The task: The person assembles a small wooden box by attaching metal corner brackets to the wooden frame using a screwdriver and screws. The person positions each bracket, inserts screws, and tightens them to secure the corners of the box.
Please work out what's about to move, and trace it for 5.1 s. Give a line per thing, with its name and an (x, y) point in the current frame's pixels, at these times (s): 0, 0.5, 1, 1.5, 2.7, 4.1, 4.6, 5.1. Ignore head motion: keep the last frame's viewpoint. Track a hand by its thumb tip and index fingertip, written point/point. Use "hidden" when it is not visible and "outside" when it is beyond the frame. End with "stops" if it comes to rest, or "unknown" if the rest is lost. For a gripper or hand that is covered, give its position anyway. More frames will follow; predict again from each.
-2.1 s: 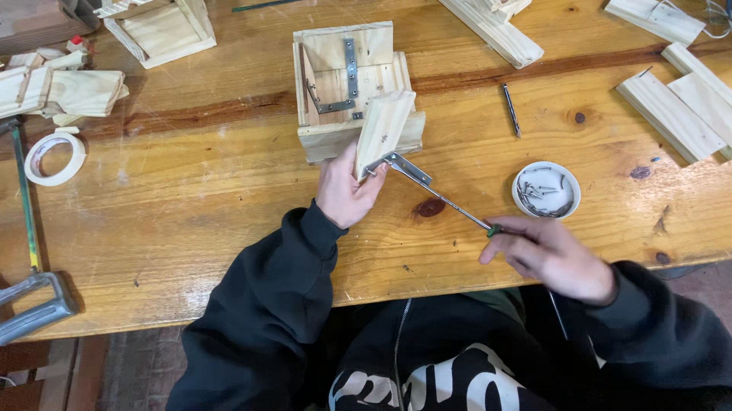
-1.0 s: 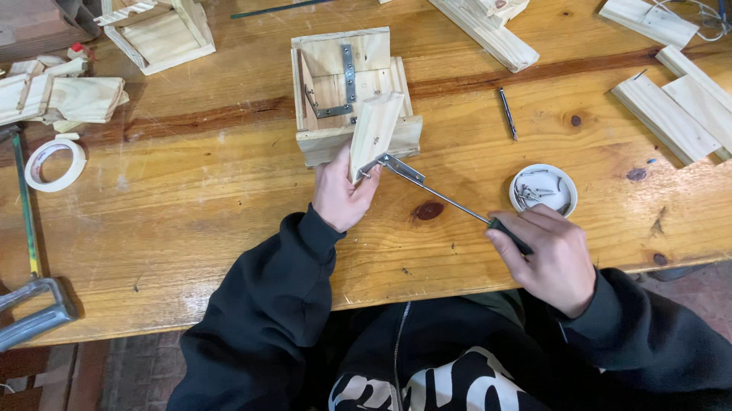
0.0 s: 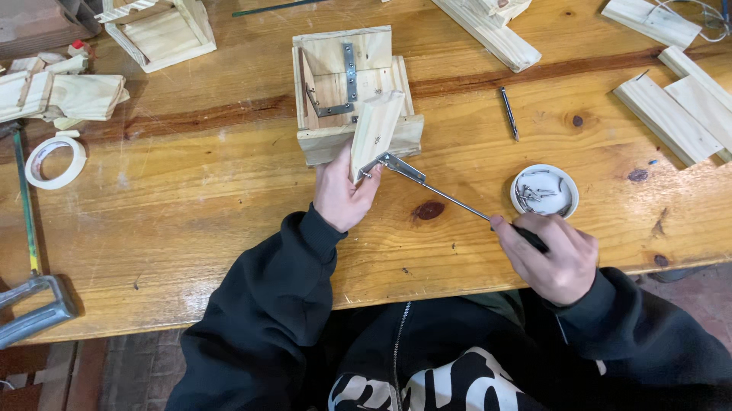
screwdriver with black and green handle: (483, 216) (483, 218) (486, 218) (484, 217) (481, 215) (518, 197) (479, 180) (476, 171)
small pine board with a knot: (374, 136) (373, 134) (378, 135) (372, 132) (366, 132) (363, 144) (377, 165) (381, 166)
metal corner bracket: (388, 159) (386, 157) (389, 158) (387, 155) (380, 152) (381, 153) (396, 170) (401, 173)
small metal screw: (383, 162) (382, 161) (385, 162) (383, 160) (379, 159) (441, 185) stops
left hand: (375, 170)/(373, 144) (371, 168)/(369, 141) (375, 169)/(373, 141) (374, 167)/(368, 135) (368, 162)/(358, 128) (371, 163)/(362, 145) (384, 173)/(376, 136) (390, 176)/(383, 139)
right hand: (507, 230)/(498, 225) (495, 231)/(492, 216) (505, 226)/(500, 223) (503, 226)/(497, 217) (493, 231)/(496, 212) (547, 226)/(549, 203) (481, 206)/(496, 195) (446, 184)/(448, 188)

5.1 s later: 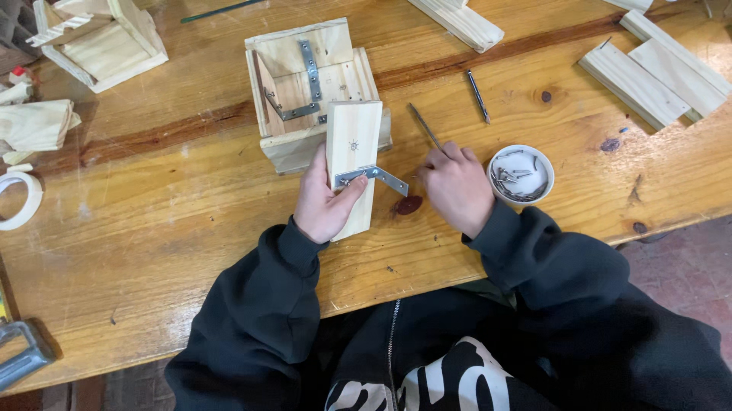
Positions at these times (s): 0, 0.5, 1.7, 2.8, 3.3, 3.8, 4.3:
screwdriver with black and green handle: (439, 147) (439, 147) (439, 147) (469, 215) (463, 221) stops
small pine board with a knot: (352, 167) (358, 172) (372, 181) (346, 153) (348, 140) stops
metal corner bracket: (374, 171) (380, 177) (396, 183) (367, 166) stops
small metal screw: (416, 176) (424, 196) hidden hidden hidden hidden hidden
small metal screw: (343, 180) (349, 184) (360, 189) (345, 179) stops
left hand: (362, 176)/(351, 139) (371, 180)/(361, 143) (388, 189)/(377, 152) (356, 172)/(339, 145) stops
right hand: (422, 176)/(425, 179) (429, 197)/(441, 203) (502, 197)/(503, 194) (489, 233)/(489, 218) (483, 236)/(484, 225) (490, 230)/(492, 257) (485, 221)/(480, 223)

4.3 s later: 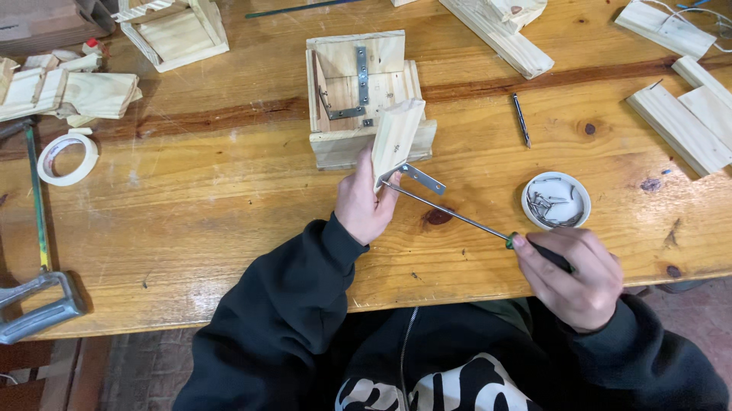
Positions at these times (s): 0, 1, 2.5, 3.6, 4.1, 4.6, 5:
right hand: (520, 238)/(516, 239) (523, 245)/(512, 235) (513, 247)/(516, 229) (509, 252)/(523, 210) (512, 247)/(525, 224) (517, 247)/(523, 235) (522, 242)/(524, 228)

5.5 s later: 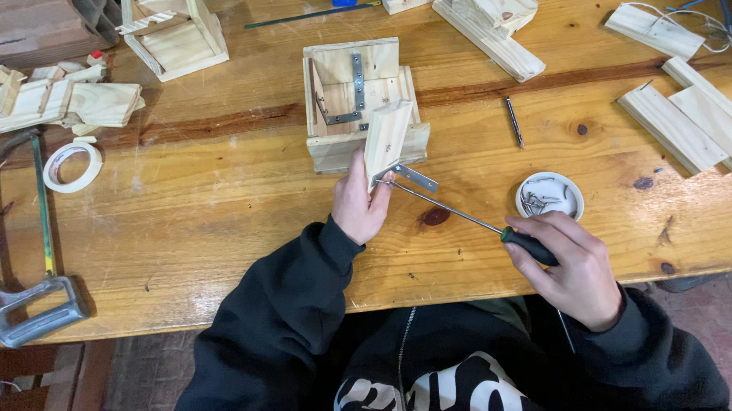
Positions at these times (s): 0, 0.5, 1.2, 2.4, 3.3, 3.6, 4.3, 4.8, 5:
screwdriver with black and green handle: (494, 229) (516, 197) (482, 187) stops
small pine board with a knot: (387, 143) (381, 147) (392, 153) (388, 161) (417, 212) (421, 217) (424, 219) (424, 208) (424, 208)
metal corner bracket: (398, 168) (395, 167) (407, 174) (410, 174) (433, 224) (442, 227) (534, 206) (570, 204) (604, 201)
small metal screw: (383, 182) (378, 182) (389, 190) (445, 201) hidden hidden hidden hidden hidden
left hand: (386, 176)/(375, 145) (386, 174)/(373, 149) (395, 183)/(381, 149) (391, 180)/(378, 148) (424, 218)/(423, 193) (433, 226)/(431, 193) (424, 251)/(425, 196) (493, 244)/(494, 214) (569, 242)/(552, 243)
right hand: (507, 246)/(509, 224) (523, 213)/(526, 202) (464, 193)/(464, 183) (449, 203)/(454, 206) (508, 215)/(515, 205) (446, 242)/(446, 230) (547, 215)/(545, 206) (599, 214)/(600, 208) (628, 218)/(633, 217)

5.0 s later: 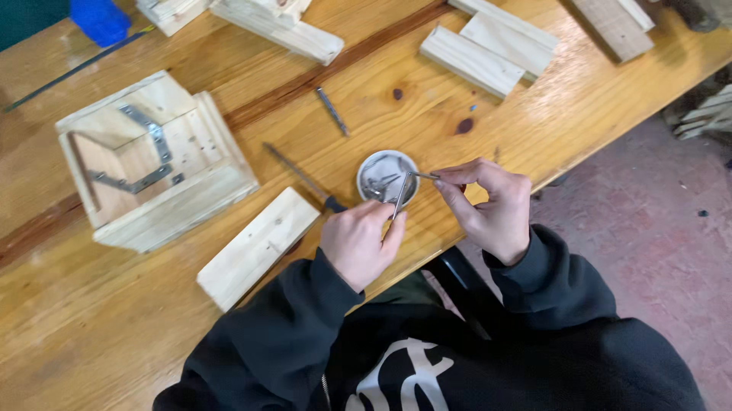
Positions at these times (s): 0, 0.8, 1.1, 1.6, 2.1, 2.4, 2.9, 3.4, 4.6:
small pine board with a knot: (258, 249) (258, 249) (258, 249) (258, 249) (254, 238) (258, 232) (362, 87) (379, 74) (367, 96)
metal corner bracket: (409, 174) (428, 148) (424, 146) (431, 137) (420, 141) stops
left hand: (406, 220)/(395, 224) (410, 202)/(401, 207) (407, 200)/(400, 207) (387, 226)/(374, 237) (279, 263)/(246, 225) (282, 253)/(259, 216) (347, 175)/(337, 147) (358, 191)/(336, 162) (246, 175)/(215, 177)
right hand: (438, 180)/(438, 180) (453, 145)/(461, 146) (446, 145)/(455, 144) (402, 176)/(401, 174) (302, 242)/(291, 218) (319, 227)/(300, 186) (394, 151)/(426, 112) (393, 128)/(428, 101) (323, 211)/(325, 181)

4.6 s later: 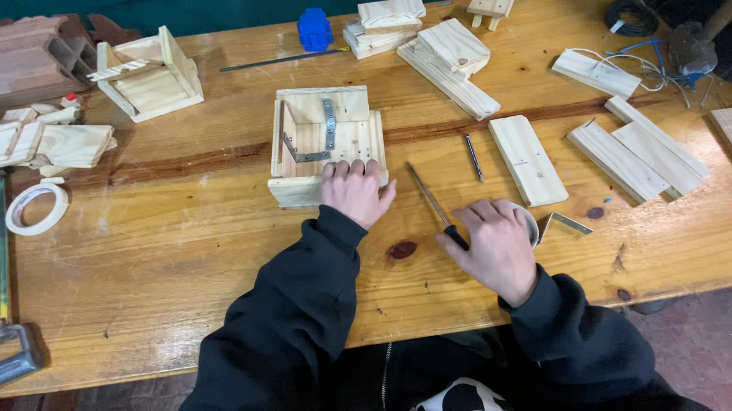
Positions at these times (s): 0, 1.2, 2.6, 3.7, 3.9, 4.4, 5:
screwdriver with black and green handle: (446, 224) (446, 224) (471, 235) (415, 189) (410, 189) (398, 196) (388, 199)
open wooden box with metal brackets: (327, 146) (334, 219) (374, 222) stops
left hand: (390, 186)/(369, 178) (317, 297)/(303, 286) (405, 272)/(396, 250) (398, 266)/(383, 238) stops
right hand: (443, 238)/(454, 215) (371, 273)/(372, 254) (464, 240)/(467, 226) (427, 180)/(436, 136) (421, 181)/(425, 137) (400, 189)/(401, 144) (377, 202)/(382, 143)

